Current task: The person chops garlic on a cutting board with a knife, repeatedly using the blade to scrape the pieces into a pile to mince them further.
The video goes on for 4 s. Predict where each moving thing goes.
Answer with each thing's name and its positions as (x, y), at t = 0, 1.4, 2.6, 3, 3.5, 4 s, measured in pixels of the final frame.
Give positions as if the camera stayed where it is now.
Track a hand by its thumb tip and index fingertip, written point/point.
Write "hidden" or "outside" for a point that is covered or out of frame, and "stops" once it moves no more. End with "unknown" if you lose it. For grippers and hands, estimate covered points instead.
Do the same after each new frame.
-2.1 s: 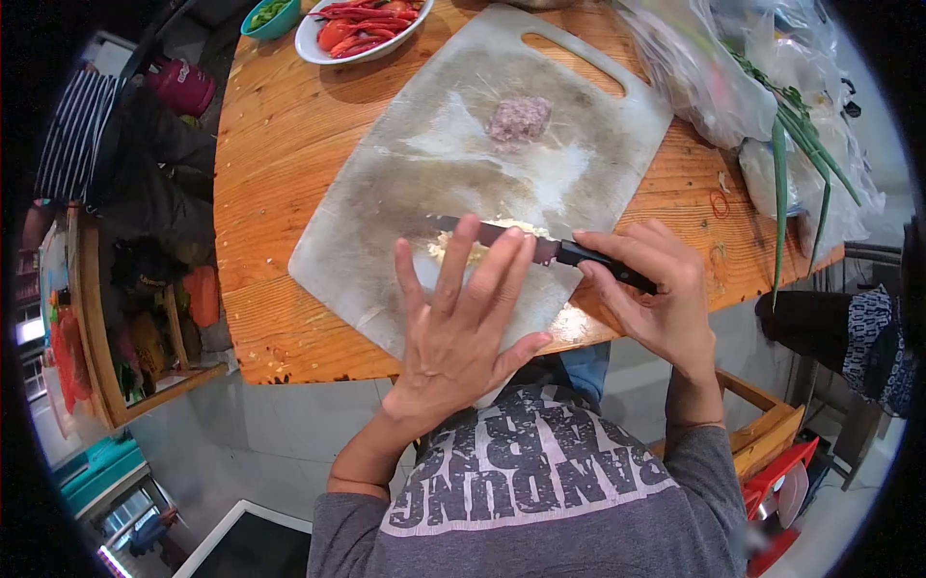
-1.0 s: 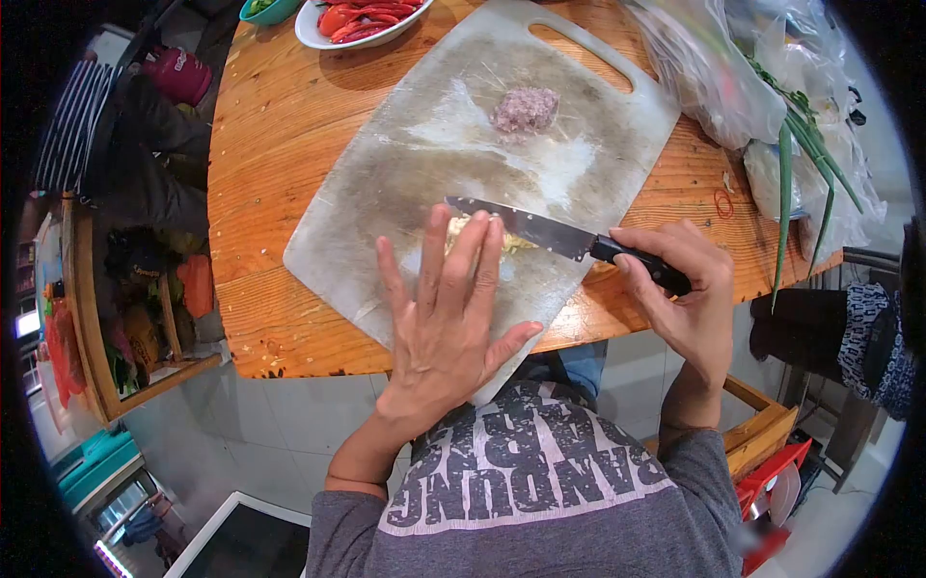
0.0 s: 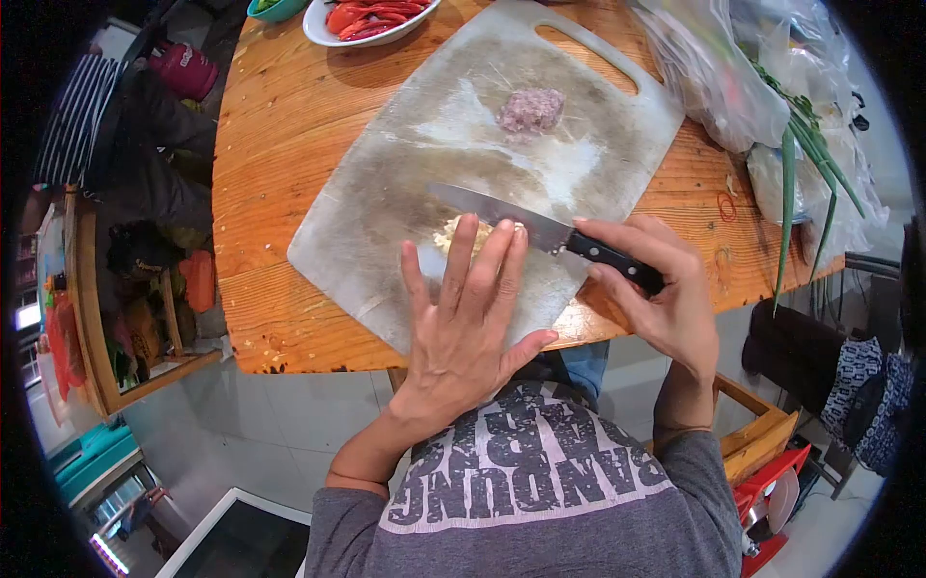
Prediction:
black-handled kitchen knife: (547, 234) (529, 213) (509, 225) (528, 231) (551, 228) (599, 252)
left hand: (553, 335)/(517, 232) (527, 324)/(508, 230) (469, 271)/(482, 255) (487, 269)/(505, 246) (453, 268)/(484, 225) (445, 274)/(480, 223)
right hand: (594, 274)/(584, 224) (579, 251)/(571, 206) (584, 257)/(572, 220) (598, 265)/(589, 240) (619, 274)/(608, 237) (658, 287)/(654, 263)

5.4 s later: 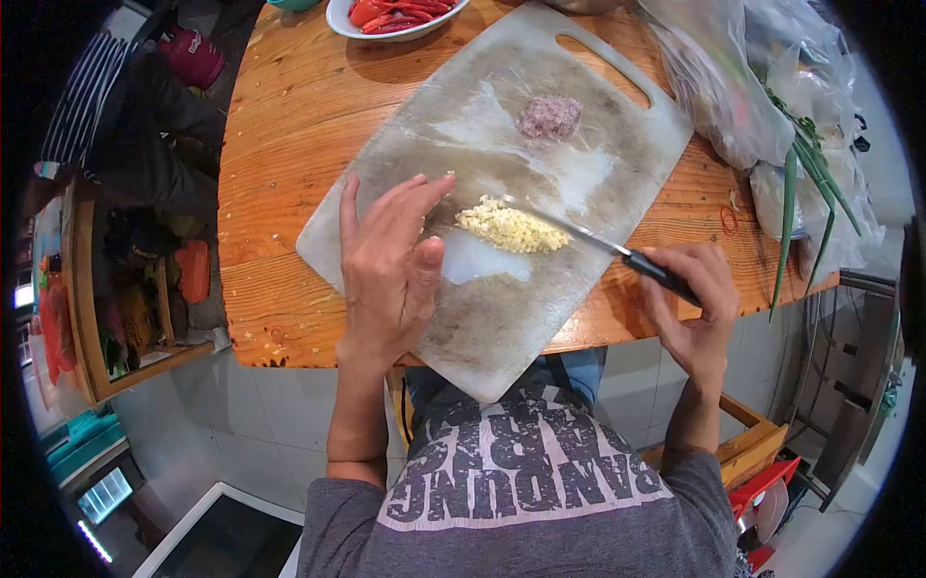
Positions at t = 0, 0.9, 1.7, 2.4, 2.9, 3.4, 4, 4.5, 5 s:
black-handled kitchen knife: (605, 246) (607, 213) (627, 246) (559, 213) (558, 165) (615, 192) (609, 223) (523, 290) (575, 257)
white plastic cutting board: (496, 192) (496, 192) (496, 192) (496, 192) (496, 192) (496, 192) (507, 189) (516, 199) (518, 197)
pile of chopped garlic: (514, 228) (514, 228) (514, 228) (517, 222) (533, 230) stops
left hand: (446, 241)/(444, 183) (441, 278)/(413, 177) (417, 253)/(414, 188) (408, 257)/(418, 195) (405, 255)/(412, 193) (418, 263)/(415, 194) (460, 292)/(453, 217) (417, 278)/(425, 205) (429, 235)/(488, 161)
right hand: (651, 280)/(653, 251) (653, 249)/(657, 222) (659, 247)/(656, 224) (609, 189)/(588, 170) (606, 162)/(585, 138) (666, 218)/(664, 192) (648, 273)/(655, 239) (555, 330)/(563, 302) (607, 313)/(619, 274)

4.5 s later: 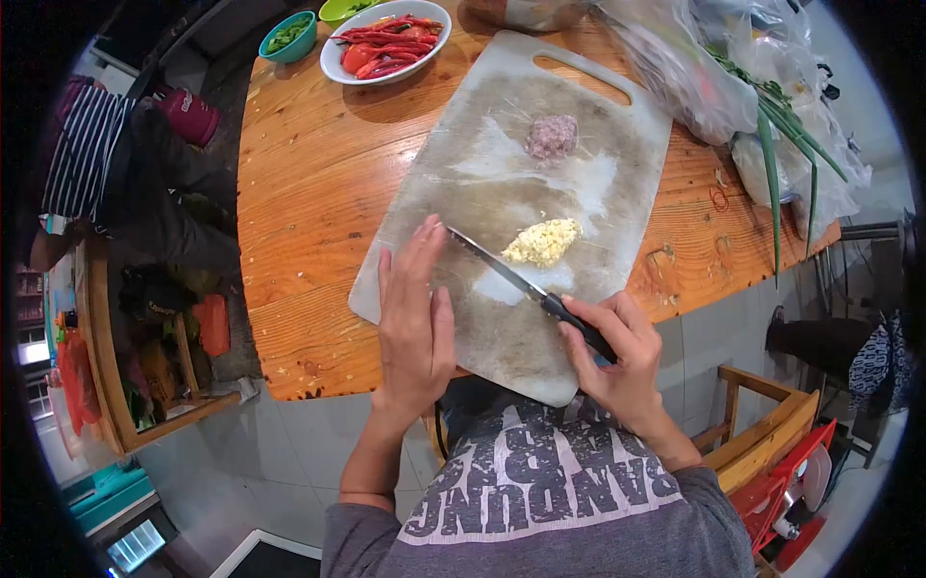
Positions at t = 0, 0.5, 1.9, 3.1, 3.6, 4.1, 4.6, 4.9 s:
black-handled kitchen knife: (534, 293) (575, 254) (536, 277) (555, 263) (551, 272) (545, 278) (541, 279) (533, 283)
left hand: (437, 295)/(435, 227) (442, 254)/(484, 180) (438, 255)/(471, 206) (448, 261)/(477, 208) (448, 257)/(474, 211) (452, 255)/(479, 212) (449, 252)/(478, 210) (444, 256)/(469, 211)
right hand: (569, 326)/(571, 298) (613, 301)/(617, 262) (577, 333)/(556, 298) (597, 310)/(585, 279) (594, 320)/(573, 288) (578, 329)/(559, 291) (579, 344)/(555, 295) (573, 344)/(548, 294)

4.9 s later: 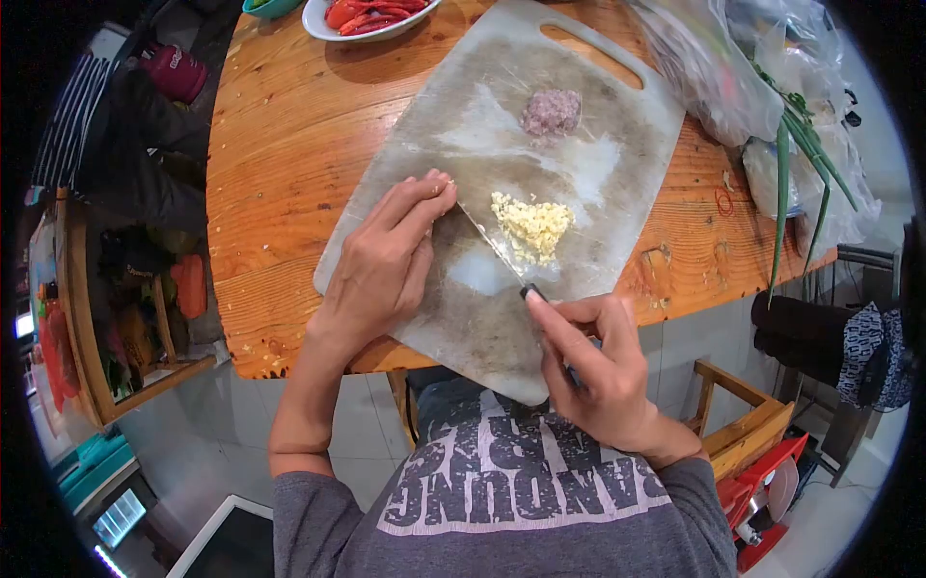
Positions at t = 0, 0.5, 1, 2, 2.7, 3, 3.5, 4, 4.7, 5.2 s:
black-handled kitchen knife: (515, 275) (502, 268) (500, 265) (537, 263) (525, 271) (563, 250) (551, 243) (549, 254) (547, 258) (560, 253)
left hand: (419, 236)/(450, 188) (405, 230)/(433, 183) (401, 229)/(430, 186) (416, 232)/(448, 187) (418, 242)/(449, 199) (422, 241)/(464, 199) (422, 240)/(465, 189) (412, 244)/(455, 193) (412, 239)/(453, 193) (422, 243)/(467, 201)
right hand: (553, 343)/(531, 290) (541, 329)/(513, 287) (537, 328)/(518, 279) (580, 316)/(560, 273) (562, 322)/(544, 279) (617, 300)/(603, 259) (599, 282)/(596, 247) (594, 295)/(589, 260) (590, 295)/(586, 264) (613, 285)/(601, 248)

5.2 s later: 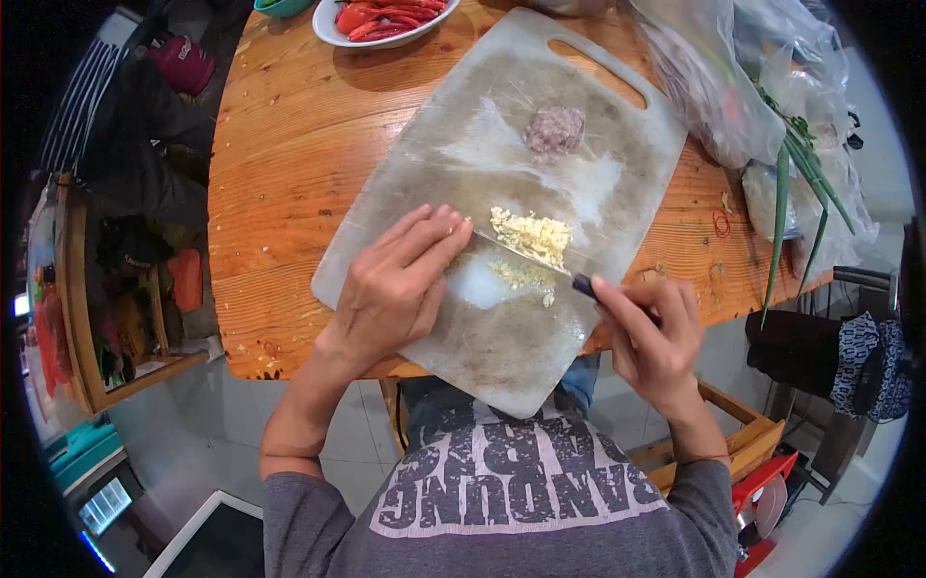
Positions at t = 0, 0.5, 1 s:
black-handled kitchen knife: (557, 270) (552, 274) (556, 295)
left hand: (422, 254)/(468, 215) (424, 261)/(465, 224) (430, 289)/(469, 256)
right hand: (607, 303)/(598, 267) (602, 328)/(591, 293) (602, 331)/(593, 301)

